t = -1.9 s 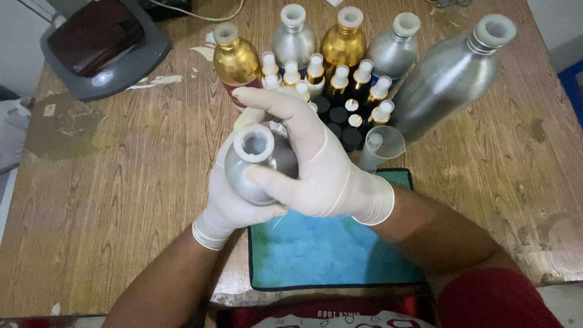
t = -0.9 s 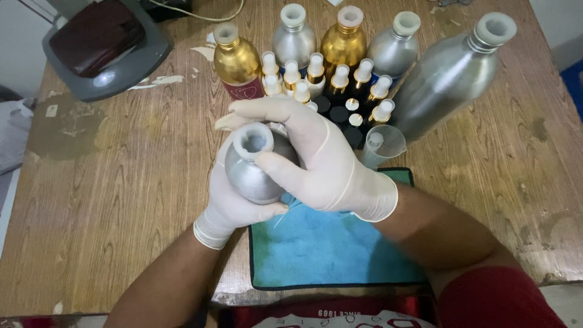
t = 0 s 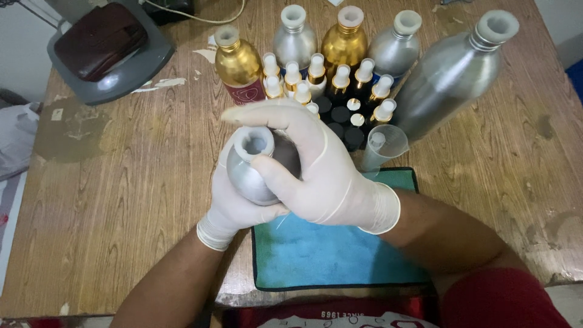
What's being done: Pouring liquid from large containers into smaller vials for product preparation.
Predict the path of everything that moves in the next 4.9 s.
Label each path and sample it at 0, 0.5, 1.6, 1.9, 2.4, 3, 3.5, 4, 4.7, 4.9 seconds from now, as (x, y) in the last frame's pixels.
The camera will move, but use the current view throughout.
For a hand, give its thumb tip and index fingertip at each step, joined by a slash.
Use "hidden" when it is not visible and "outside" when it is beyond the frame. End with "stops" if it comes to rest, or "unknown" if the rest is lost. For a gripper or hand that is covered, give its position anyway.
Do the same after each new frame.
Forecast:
large silver aluminium bottle: (261, 173) (234, 159) (236, 108) (233, 106) stops
large silver aluminium bottle: (446, 84) (446, 84) (452, 86) (449, 84) (447, 86) (445, 79) (445, 79) (459, 95) (499, 185) (495, 189)
white plastic bottle cap: (497, 27) (497, 27) (502, 26) (497, 25) (495, 28) (494, 21) (494, 21) (505, 42) (506, 83) (507, 98)
white plastic bottle cap: (254, 144) (205, 124) (205, 54) (202, 52) stops
left hand: (290, 211)/(272, 136) (268, 194)/(213, 117) (269, 129)/(202, 82) (266, 126)/(199, 81) (266, 127)/(199, 77) (252, 154)/(205, 123) (313, 193)/(318, 166) (365, 182)/(380, 144) (512, 174)/outside (489, 181)/(546, 158)
right hand: (258, 161)/(248, 125) (464, 92)/(495, 19) (420, 103)/(489, 46) (417, 101)/(487, 50) (414, 101)/(490, 50) (487, 119)/(533, 81) (430, 106)/(533, 34) (427, 114)/(493, 65) (443, 201)/(495, 126) (430, 201)/(484, 132)

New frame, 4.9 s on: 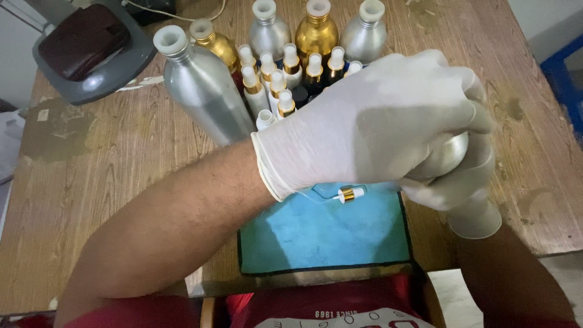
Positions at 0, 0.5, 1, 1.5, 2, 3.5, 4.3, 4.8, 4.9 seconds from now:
large silver aluminium bottle: (439, 157) (418, 155) (417, 162) (434, 151) (434, 151) (394, 168) (380, 171) stops
white plastic bottle cap: (442, 72) (438, 108) (437, 108) (446, 113) (447, 113) (266, 166) stops
left hand: (436, 152)/(482, 126) (447, 119)/(462, 98) (455, 126)/(481, 76) (457, 135)/(490, 81) (451, 134)/(501, 97) (276, 184)/(273, 153) stops
right hand: (391, 176)/(428, 106) (381, 181)/(406, 130) (386, 184)/(418, 131) (388, 177)/(402, 137) (391, 175)/(412, 117) (392, 203)/(400, 130) (370, 194)/(382, 136) (374, 198)/(377, 134) (377, 197)/(378, 134)

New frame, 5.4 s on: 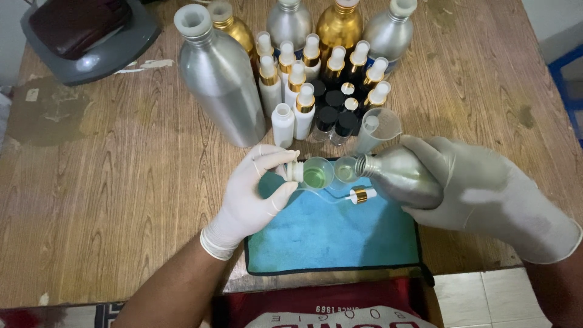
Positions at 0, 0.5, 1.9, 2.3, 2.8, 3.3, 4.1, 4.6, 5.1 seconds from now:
large silver aluminium bottle: (406, 178) (405, 179) (463, 163) (466, 178) (473, 180) (480, 176) (490, 178) (484, 175) (483, 168)
white plastic bottle cap: (292, 171) (293, 171) hidden hidden hidden hidden hidden hidden (506, 136)
left hand: (296, 186)/(294, 155) (296, 187)/(294, 156) (455, 169)/(457, 122) (485, 140)/(487, 118) (447, 137)/(459, 113) (487, 149)/(511, 116) (510, 147)/(558, 120) (500, 151)/outside (489, 117)/(552, 87)
right hand: (404, 206)/(403, 140) (395, 207)/(391, 146) (410, 183)/(493, 117) (409, 178)/(476, 112) (408, 181)/(457, 118) (408, 184)/(446, 124) (412, 188)/(458, 143) (406, 186)/(440, 152) (415, 180)/(458, 120)

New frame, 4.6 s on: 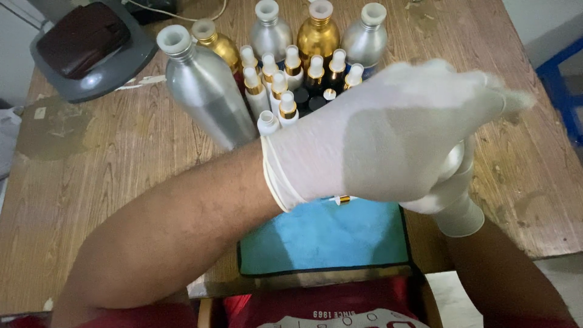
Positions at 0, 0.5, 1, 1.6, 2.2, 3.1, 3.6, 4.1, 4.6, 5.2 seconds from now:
large silver aluminium bottle: (450, 165) (450, 158) (432, 174) (450, 153) (433, 166) (427, 164) (427, 163) (455, 96) (413, 71) (407, 68)
white plastic bottle cap: hidden (460, 125) (458, 118) (458, 124) (460, 115) (442, 115) (449, 115) (508, 35) (447, 12) (442, 10)
left hand: (450, 139)/(527, 92) (446, 109)/(494, 77) (464, 137)/(515, 78) (517, 152)/(546, 104) (533, 182)/(569, 149) (383, 68)/(459, 84) (414, 64)/(413, 20) (292, 199)/(296, 185) (285, 194)/(285, 176) (293, 195)/(290, 158)
right hand: (383, 180)/(405, 145) (389, 174)/(423, 114) (395, 184)/(415, 128) (390, 181)/(416, 125) (395, 179)/(420, 130) (395, 180)/(407, 147) (383, 171)/(406, 166) (424, 123)/(473, 63) (383, 90)/(446, 36) (386, 97)/(458, 33)

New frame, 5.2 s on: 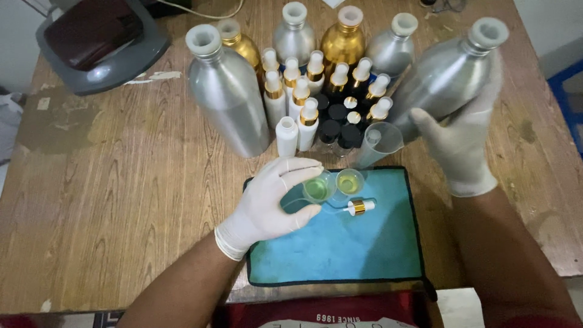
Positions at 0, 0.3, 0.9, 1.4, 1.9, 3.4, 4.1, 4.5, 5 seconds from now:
small clear plastic cup: (349, 183) (349, 183) (349, 183) (349, 185) (349, 185) (339, 182) (330, 183) stops
right hand: (413, 113)/(494, 55) (510, 154)/(509, 134) (360, 213)/(358, 180) (347, 205)/(346, 177) (347, 202)/(343, 180) (347, 195)/(342, 170) (345, 195)/(340, 171) stops

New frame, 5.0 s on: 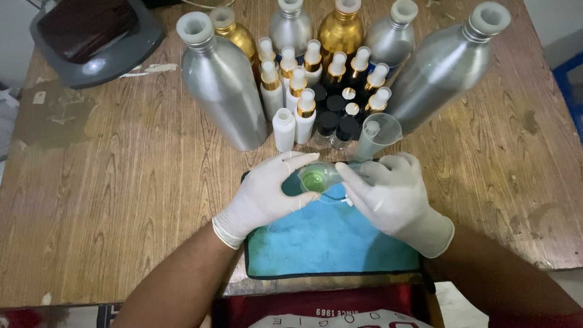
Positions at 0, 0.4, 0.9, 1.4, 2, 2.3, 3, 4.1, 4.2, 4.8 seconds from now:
large silver aluminium bottle: (225, 92) (225, 92) (225, 92) (225, 92) (225, 92) (225, 92) (225, 92) (223, 100) (213, 103) (253, 147)
white plastic bottle cap: (195, 28) (195, 28) (195, 28) (195, 28) (195, 28) (195, 28) (195, 28) (196, 44) (180, 47) (240, 99)
small clear plastic cup: (330, 174) (330, 174) (344, 174) (348, 172) stops
gold and white spray pump with tube: (349, 201) (349, 201) (349, 201) (349, 201) (358, 197) (358, 211) (356, 214) (353, 209) stops
left hand: (317, 199)/(315, 154) (317, 200)/(316, 155) (317, 198)/(317, 154) (319, 200)/(317, 153) (317, 201)/(316, 151) (317, 202)/(317, 152) (315, 197)/(306, 147) (256, 120)/(180, 69) (251, 127)/(176, 74) (270, 186)/(258, 102)
right hand: (348, 188)/(339, 166) (346, 190)/(343, 166) (341, 187)/(344, 167) (345, 188)/(348, 169) (364, 213)/(355, 183) (364, 220)/(356, 202) (365, 235)/(358, 201) (382, 157)/(384, 114) (380, 153)/(385, 110) (339, 167)/(342, 118)

